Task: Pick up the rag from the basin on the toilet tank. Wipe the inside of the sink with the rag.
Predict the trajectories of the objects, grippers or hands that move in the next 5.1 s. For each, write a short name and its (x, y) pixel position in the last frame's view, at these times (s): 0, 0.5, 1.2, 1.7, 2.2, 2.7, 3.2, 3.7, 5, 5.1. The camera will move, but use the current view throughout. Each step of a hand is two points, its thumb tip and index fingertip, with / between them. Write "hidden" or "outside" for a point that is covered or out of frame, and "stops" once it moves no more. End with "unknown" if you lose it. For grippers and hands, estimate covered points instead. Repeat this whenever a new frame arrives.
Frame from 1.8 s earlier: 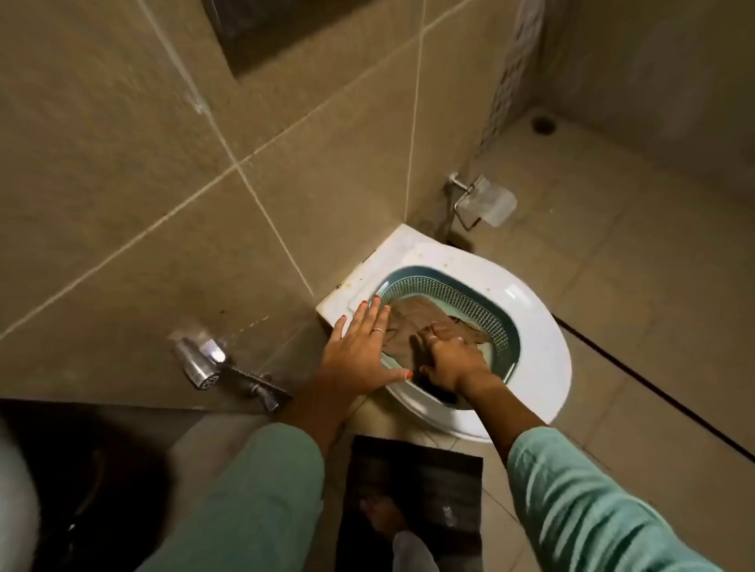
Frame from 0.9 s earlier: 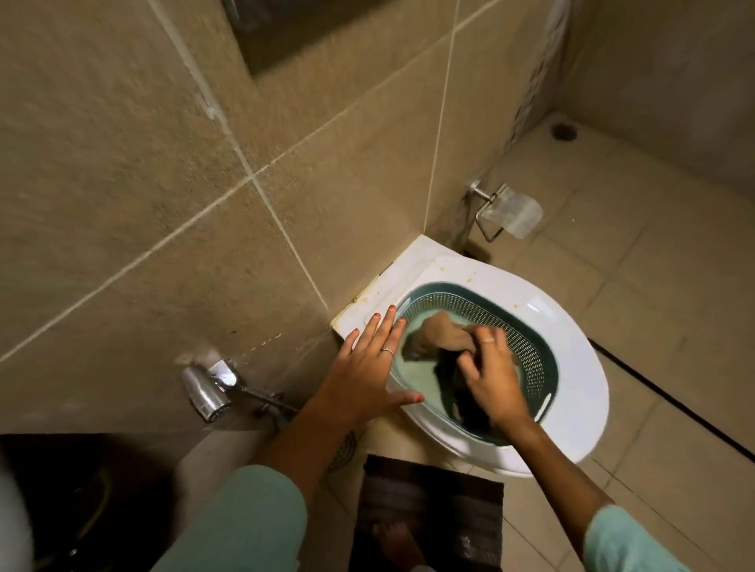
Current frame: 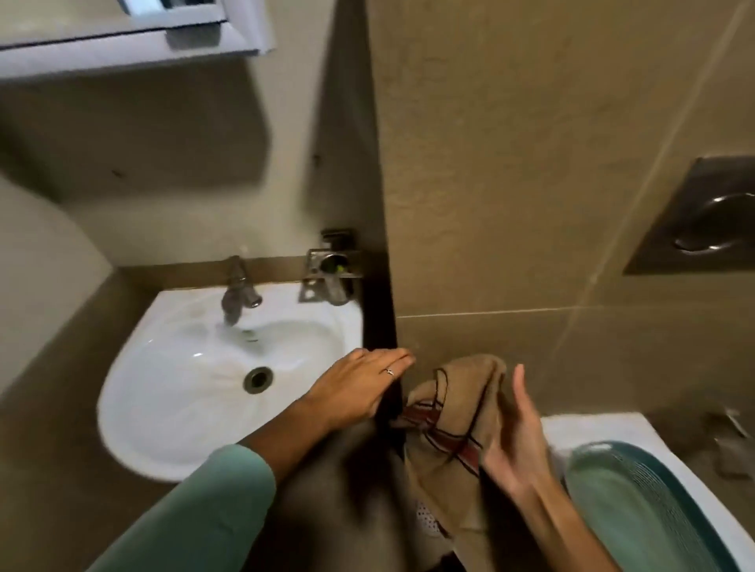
brown rag with red stripe: (455, 430) (338, 391) (328, 358) (251, 427) (155, 446) (146, 382) (177, 367) (203, 404) (269, 385) (259, 389)
left hand: (381, 381)/(412, 348) (168, 430)/(191, 401) (104, 459)/(96, 440) (98, 462)/(85, 446) (70, 434)/(66, 418) (83, 397)/(71, 390) (119, 387)/(94, 387) (110, 385)/(93, 387) (116, 385)/(103, 390) (118, 386)/(106, 391)
right hand: (498, 367)/(446, 371) (339, 364)/(335, 342) (319, 379)/(326, 368) (202, 452)/(212, 437) (103, 460)/(106, 436) (115, 386)/(124, 358) (149, 365)/(160, 339) (172, 418)/(173, 396) (232, 404)/(239, 399) (223, 405)/(228, 398)

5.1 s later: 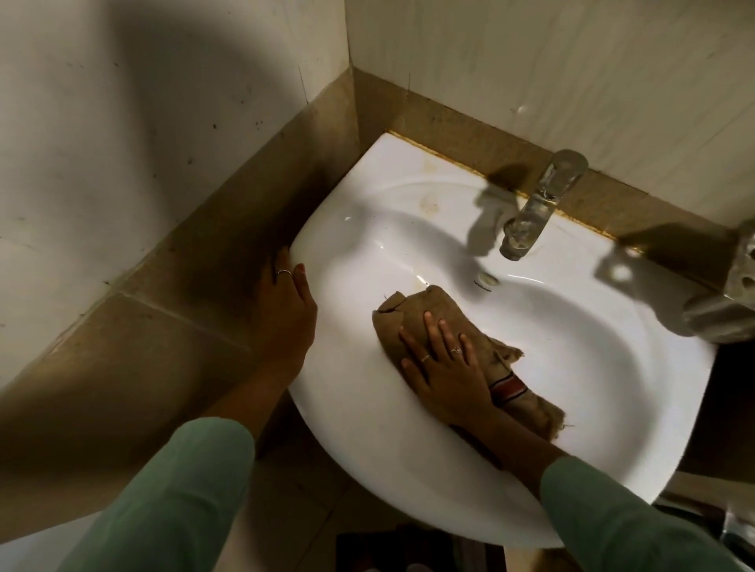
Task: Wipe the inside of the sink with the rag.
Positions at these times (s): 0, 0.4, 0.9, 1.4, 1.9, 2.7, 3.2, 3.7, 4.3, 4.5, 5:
brown rag with red stripe: (454, 356) (412, 298) (395, 342) (444, 468) (579, 386) (438, 350) (362, 287) (371, 233) (457, 238) (435, 221) (440, 222)
left hand: (300, 270)/(282, 259) (304, 267)/(283, 254) (303, 265)/(282, 243) (298, 267)/(280, 249) (300, 265)/(282, 248) (301, 266)/(281, 246) (293, 261)/(275, 243) (298, 262)/(272, 240) (309, 263)/(284, 245) (317, 268)/(292, 261) (311, 264)/(284, 249)
right hand: (406, 356)/(405, 335) (371, 284)/(377, 262) (349, 342)/(348, 305) (383, 454)/(366, 415) (502, 396)/(490, 351) (387, 349)/(384, 320) (320, 278)/(332, 241) (322, 212)/(328, 187) (424, 230)/(446, 207) (381, 212)/(409, 183) (397, 208)/(422, 175)

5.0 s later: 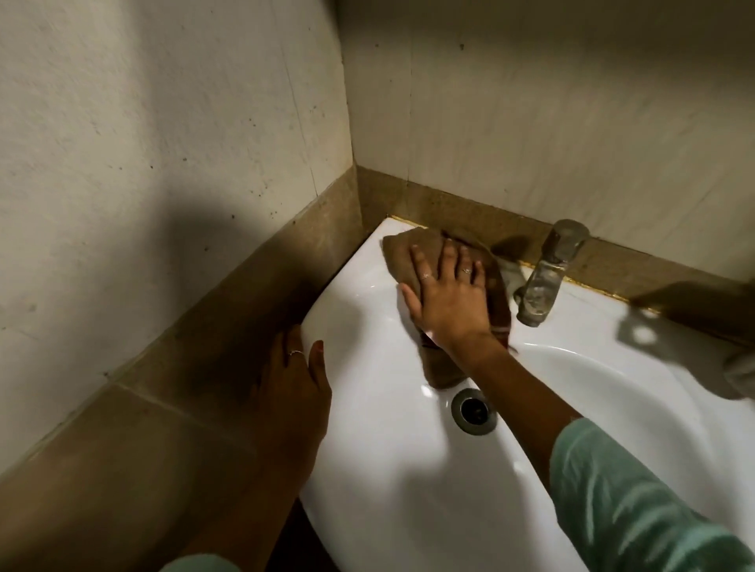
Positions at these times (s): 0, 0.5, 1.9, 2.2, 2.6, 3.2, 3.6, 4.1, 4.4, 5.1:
brown rag with red stripe: (448, 295) (482, 312) (460, 307) (451, 306) (397, 296) (395, 358) (423, 487) outside outside (552, 429)
left hand: (322, 343)/(292, 330) (320, 348)/(294, 330) (314, 347)/(287, 331) (306, 349)/(280, 333) stops
right hand: (405, 283)/(426, 252) (435, 302)/(465, 271) (426, 307)/(435, 268) (402, 303)/(417, 269) (347, 296)/(347, 262) (345, 348)/(354, 309) (351, 460)/(353, 411) outside outside/(561, 520) (471, 423)/(455, 382)

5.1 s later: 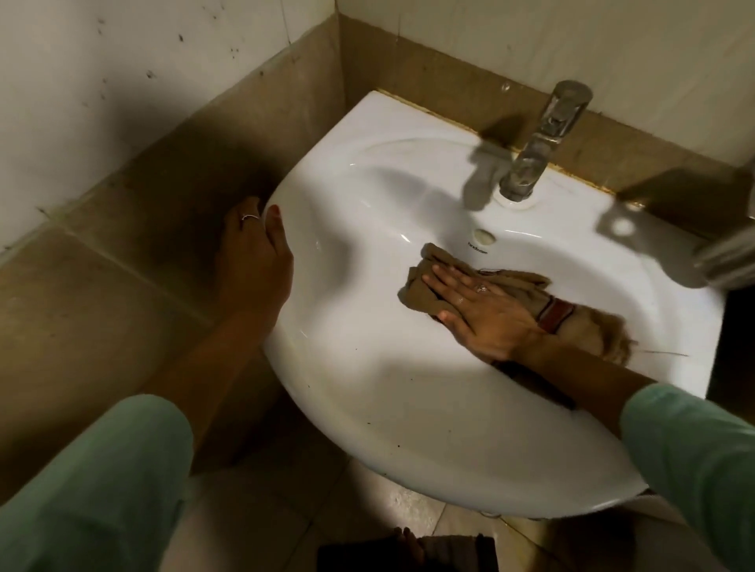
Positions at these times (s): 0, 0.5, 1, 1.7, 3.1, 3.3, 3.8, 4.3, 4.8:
brown rag with red stripe: (517, 316) (397, 379) (474, 433) (401, 316) (564, 455) (580, 376) (578, 309) (588, 250) (633, 304)
left hand: (274, 210)/(254, 198) (277, 209)/(262, 200) (277, 211)/(264, 206) (276, 212)/(259, 202) (277, 215)/(264, 216) (272, 211)/(255, 204) (276, 212)/(257, 200) (286, 212)/(263, 198) (287, 214)/(267, 247)
right hand: (441, 309)/(429, 273) (312, 376)/(323, 320) (455, 449)/(404, 395) (402, 336)/(397, 322) (557, 476)/(513, 427) (561, 395)/(535, 360) (531, 312)/(510, 269) (536, 248)/(562, 194) (605, 297)/(644, 241)

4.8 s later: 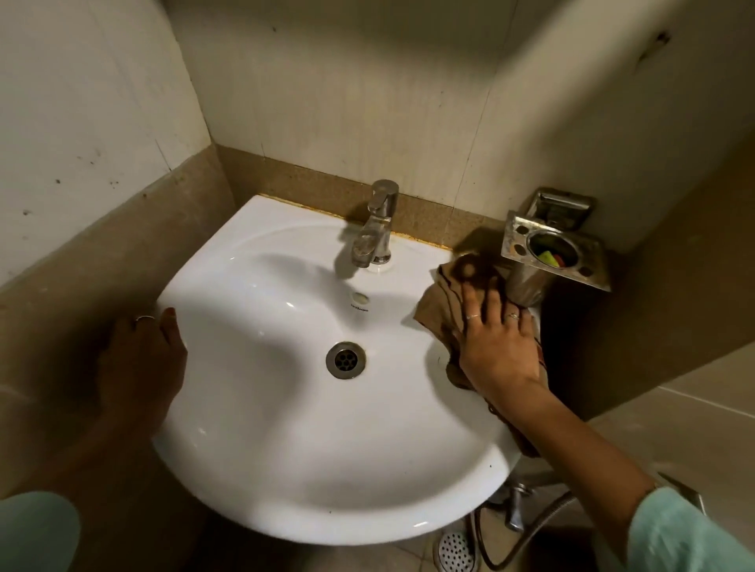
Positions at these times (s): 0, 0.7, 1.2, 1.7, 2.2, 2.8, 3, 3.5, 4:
brown rag with red stripe: (478, 330) (494, 385) (336, 502) (366, 516) (341, 516) (305, 413) (294, 383) (269, 466) (414, 484)
left hand: (168, 307)/(156, 340) (165, 312)/(148, 326) (156, 307)/(146, 312) (152, 314)/(147, 322) (155, 313)/(155, 302) (157, 312)/(149, 303) (160, 310)/(149, 299) (162, 305)/(159, 297) (161, 307)/(162, 309)
right hand: (458, 329)/(472, 281) (475, 374)/(490, 325) (327, 492)/(350, 529) (372, 545)/(369, 488) (325, 515)/(351, 545) (267, 393)/(294, 352) (256, 358)/(285, 319) (211, 466)/(200, 414) (369, 480)/(351, 452)

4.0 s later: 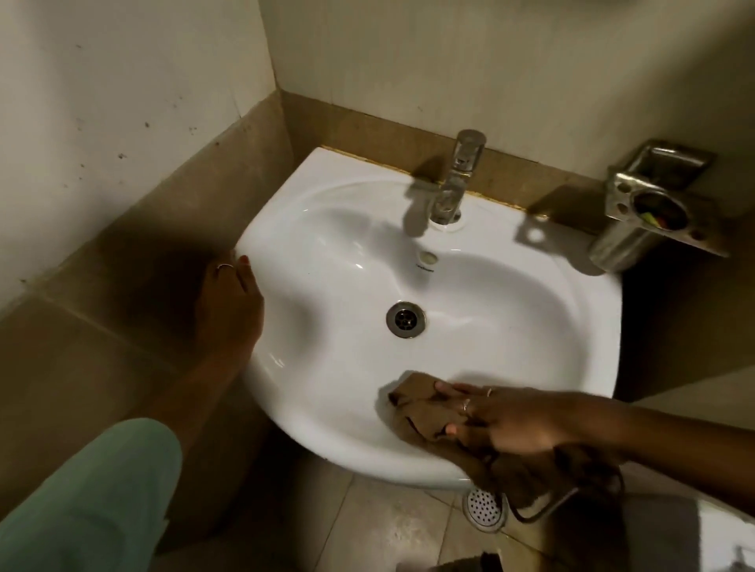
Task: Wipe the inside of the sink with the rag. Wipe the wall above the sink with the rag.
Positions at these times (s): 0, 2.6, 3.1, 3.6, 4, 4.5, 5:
brown rag with red stripe: (490, 439) hidden outside outside (417, 96) outside (530, 113)
left hand: (242, 259)/(237, 261) outside outside outside outside outside outside

